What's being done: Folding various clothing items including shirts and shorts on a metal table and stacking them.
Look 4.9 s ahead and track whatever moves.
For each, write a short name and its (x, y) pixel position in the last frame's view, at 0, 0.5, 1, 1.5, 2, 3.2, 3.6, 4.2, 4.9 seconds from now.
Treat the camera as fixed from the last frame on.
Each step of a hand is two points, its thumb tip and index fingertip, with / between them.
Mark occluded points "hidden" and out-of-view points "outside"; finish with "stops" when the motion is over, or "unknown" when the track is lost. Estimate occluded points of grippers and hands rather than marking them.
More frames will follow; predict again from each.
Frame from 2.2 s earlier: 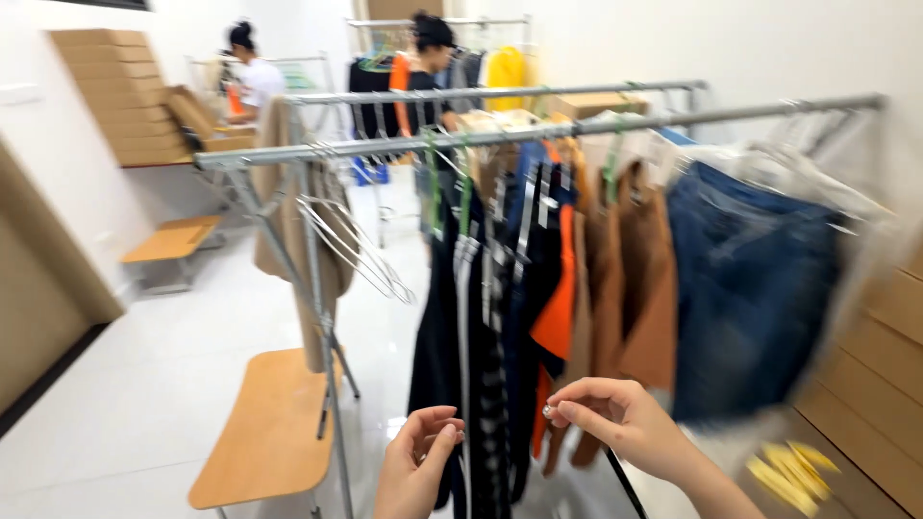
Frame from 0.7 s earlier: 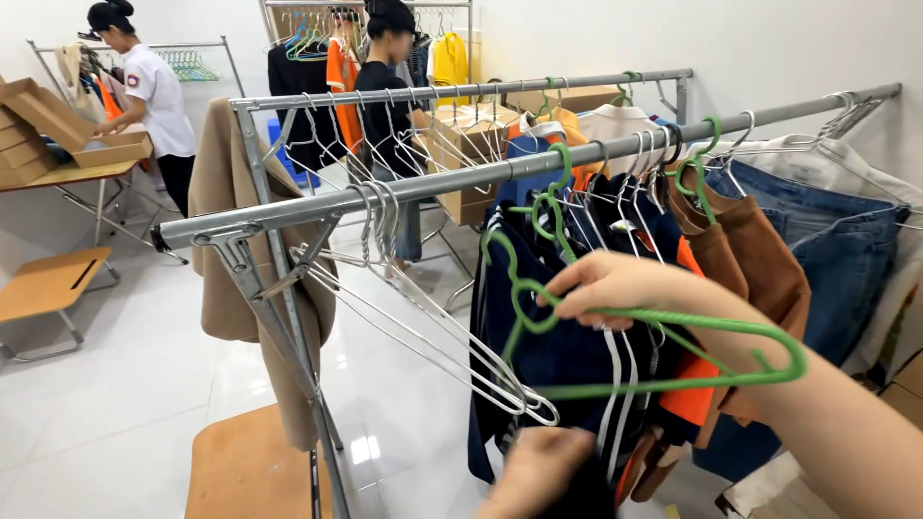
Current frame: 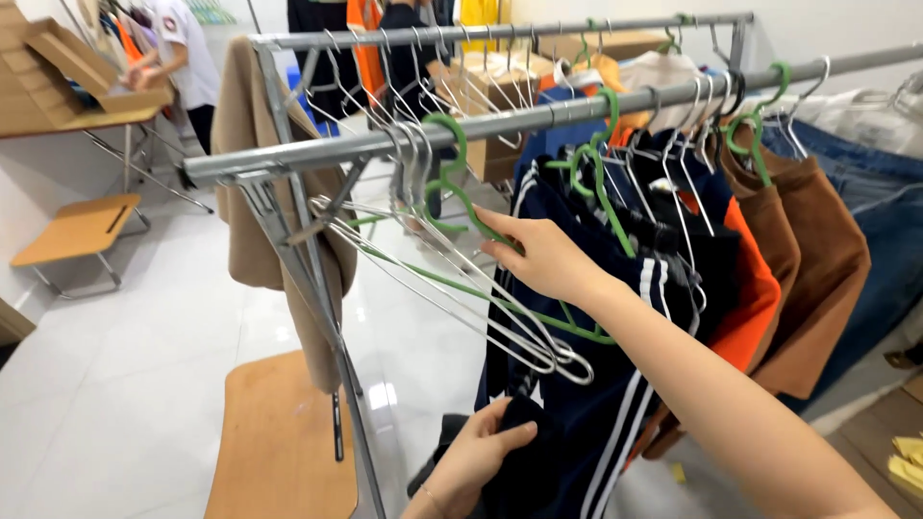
black printed T-shirt: (512, 454) (586, 505) outside outside outside outside outside outside outside
left hand: (536, 427)/(540, 421) (599, 467)/(596, 463) outside outside outside outside outside outside outside
right hand: (486, 244)/(476, 206) outside/(629, 506) outside outside unknown

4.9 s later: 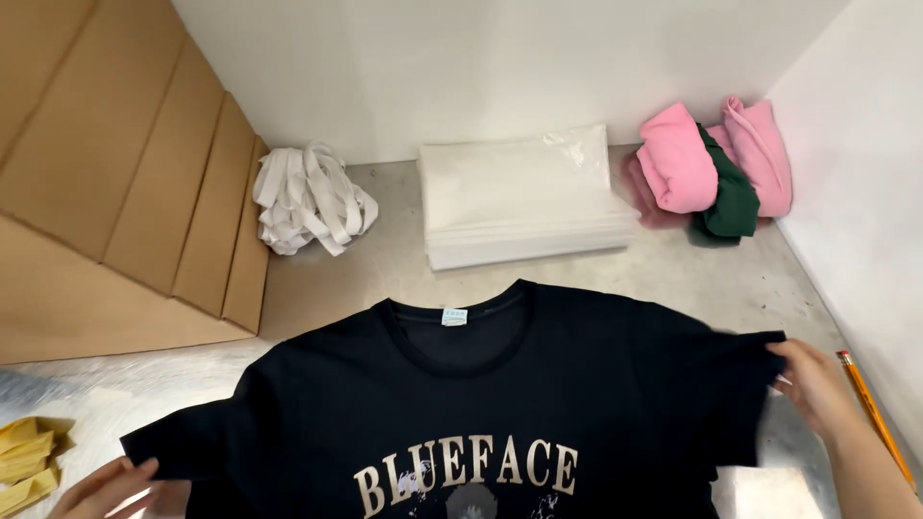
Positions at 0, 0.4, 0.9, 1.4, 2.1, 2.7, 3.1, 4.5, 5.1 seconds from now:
black printed T-shirt: (461, 425) (466, 445) (471, 457) (496, 450) (521, 411) (505, 424) (512, 423) (469, 429) (468, 430)
left hand: (166, 501)/(147, 482) (214, 490)/(193, 493) (171, 500)/(180, 491) (426, 494)/(412, 439) (343, 380)/(335, 342) (497, 424)/(495, 381) (509, 418)/(504, 379) (536, 398)/(532, 353) (554, 440)/(532, 369)
right hand: (760, 348)/(755, 345) (726, 395)/(765, 404) (707, 406)/(711, 401) (487, 487)/(476, 465) (417, 440)/(416, 392) (741, 408)/(783, 423) (746, 407)/(749, 410) (593, 369)/(592, 338) (557, 405)/(556, 357)

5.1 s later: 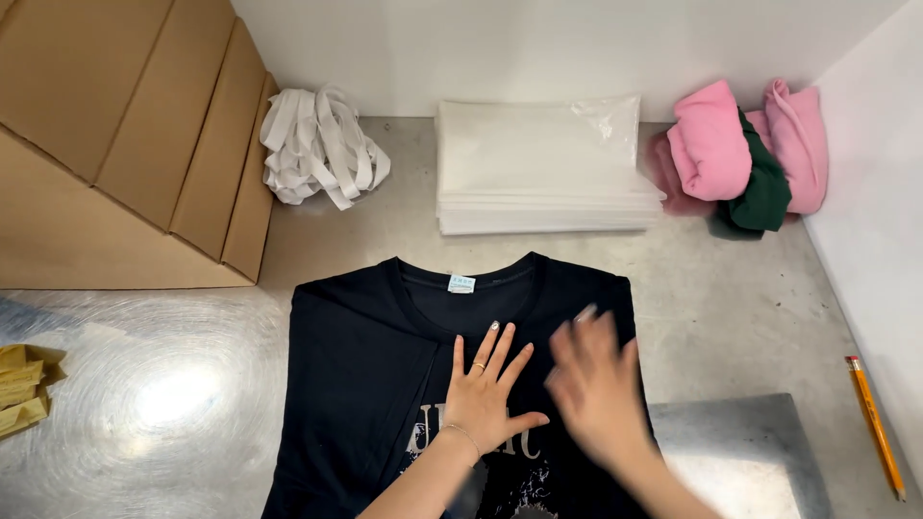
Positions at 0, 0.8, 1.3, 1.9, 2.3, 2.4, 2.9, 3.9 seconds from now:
black printed T-shirt: (461, 396) (476, 378) (479, 391) (473, 428) (478, 455) (475, 462) (479, 501) outside
left hand: (547, 414)/(532, 343) (334, 299)/(312, 288) (291, 386)/(304, 379) (299, 405)/(315, 394) (327, 421)/(315, 423) (322, 420)/(319, 391) (311, 483)/(303, 472) (315, 506)/(325, 468)
right hand: (553, 380)/(558, 333) (615, 281)/(624, 281) (659, 376)/(660, 366) (638, 371)/(622, 371) (622, 413)/(628, 399) (622, 407)/(619, 367) (633, 478)/(642, 477) (628, 489)/(626, 461)

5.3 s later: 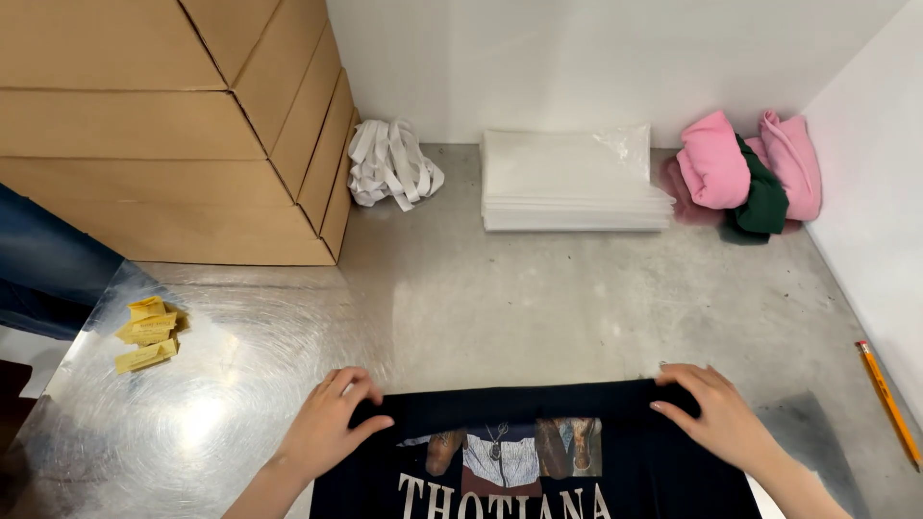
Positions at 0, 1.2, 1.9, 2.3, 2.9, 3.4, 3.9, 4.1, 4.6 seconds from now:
black printed T-shirt: (522, 447) (525, 465) (513, 475) (504, 442) (502, 463) (638, 456) (610, 442) (619, 424) (658, 367)
left hand: (393, 429)/(378, 409) (392, 457)/(399, 416) (392, 468)/(393, 424) (399, 481)/(378, 447) (384, 505)/(378, 461) (613, 424)/(591, 464) (621, 428)/(590, 415) (616, 419)/(583, 408) (672, 375)/(639, 374)
right hand: (656, 412)/(651, 385) (652, 437)/(641, 409) (641, 452)/(629, 417) (626, 457)/(633, 431) (600, 479)/(596, 424) (568, 447)/(528, 436) (614, 464)/(602, 475) (638, 444)/(621, 458) (646, 416)/(673, 403)

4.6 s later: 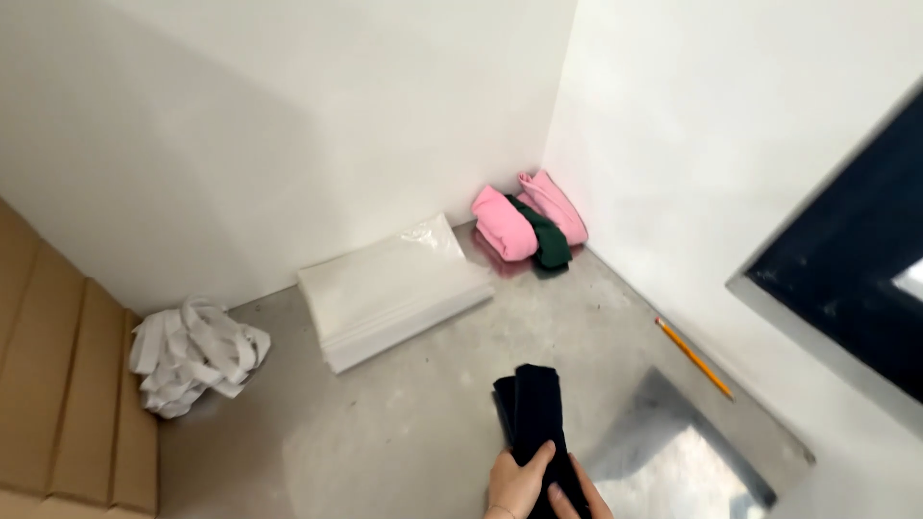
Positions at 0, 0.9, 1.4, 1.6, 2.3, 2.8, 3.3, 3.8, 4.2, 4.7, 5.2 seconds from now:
black printed T-shirt: (537, 440) (499, 247) (489, 251) (488, 245) (493, 263) stops
left hand: (550, 442)/(529, 450) (475, 198)/(449, 215) (486, 238)/(457, 230) (502, 263)/(482, 244) (287, 490)/(285, 459) unknown
right hand: (550, 491)/(566, 459) (524, 288)/(529, 284) (512, 280)/(520, 281) (515, 289)/(529, 280) (443, 324)/(433, 315) outside unknown

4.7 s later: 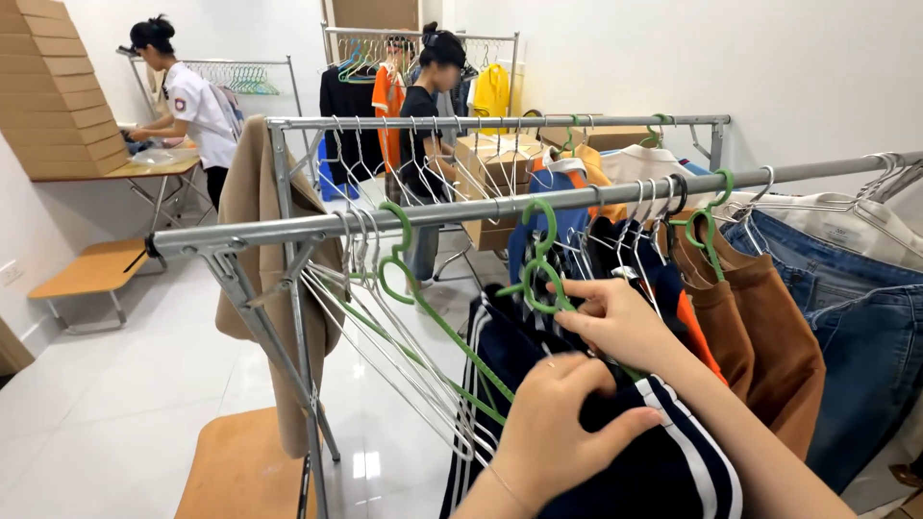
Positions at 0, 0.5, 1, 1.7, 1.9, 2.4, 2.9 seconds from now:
green plastic hanger: (555, 300) (615, 378) (482, 321) (432, 326) (432, 326) hidden hidden
navy shorts with white side stripes: (620, 454) (595, 479) (541, 480) outside outside outside hidden
left hand: (659, 413)/(613, 398) (637, 502)/(625, 491) (564, 444)/(548, 464) outside outside outside outside
right hand: (558, 318)/(542, 293) (547, 345)/(533, 338) (447, 283)/(438, 267) outside outside unknown

